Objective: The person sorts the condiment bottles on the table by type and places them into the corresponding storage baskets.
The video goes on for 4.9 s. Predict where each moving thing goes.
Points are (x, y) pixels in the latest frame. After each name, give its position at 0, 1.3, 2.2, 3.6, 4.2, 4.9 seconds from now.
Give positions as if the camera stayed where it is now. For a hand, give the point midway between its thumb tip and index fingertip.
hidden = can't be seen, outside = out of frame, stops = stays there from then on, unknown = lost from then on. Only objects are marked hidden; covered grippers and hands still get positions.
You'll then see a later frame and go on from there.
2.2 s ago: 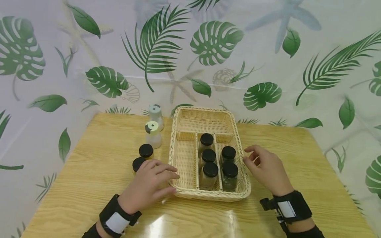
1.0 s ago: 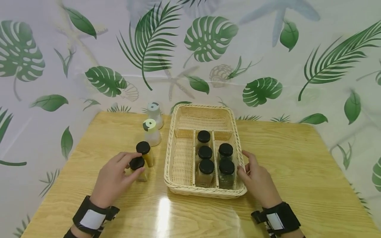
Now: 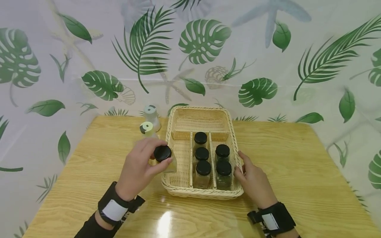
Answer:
black-lidded jar of yellow spice: (166, 159) (182, 171) stops
black-lidded jar of yellow spice: (142, 156) (142, 156) (142, 156) (143, 157) (143, 158) (147, 148)
left hand: (178, 149) (195, 159) (196, 159) (155, 148) (156, 148) (159, 140)

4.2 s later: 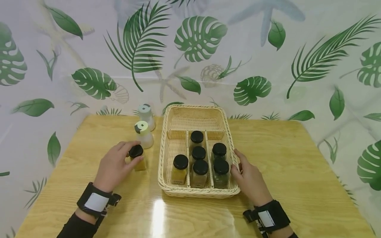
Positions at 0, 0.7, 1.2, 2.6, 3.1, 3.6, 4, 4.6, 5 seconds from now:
black-lidded jar of yellow spice: (138, 158) (142, 147) (159, 139) (178, 142) stops
left hand: (152, 148) (155, 139) (171, 130) (191, 134) (192, 135) (193, 136) (188, 135) (157, 125) (159, 128)

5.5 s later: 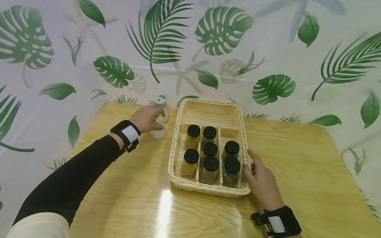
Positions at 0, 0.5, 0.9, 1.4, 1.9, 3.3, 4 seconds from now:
white shaker with pale green lid: (158, 127) (159, 128) (160, 123) (166, 117) (174, 110) (221, 117) (225, 117)
left hand: (172, 122) (173, 124) (173, 119) (180, 113) (188, 106) (235, 112) (240, 112)
right hand: (247, 153) (248, 153) (248, 153) (249, 153) (250, 153) (252, 155) (254, 156)

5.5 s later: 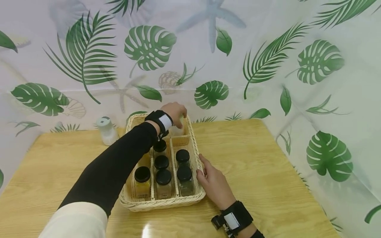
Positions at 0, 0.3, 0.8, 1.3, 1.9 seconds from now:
left hand: (191, 122) (192, 120) (192, 117) (141, 112) (123, 125)

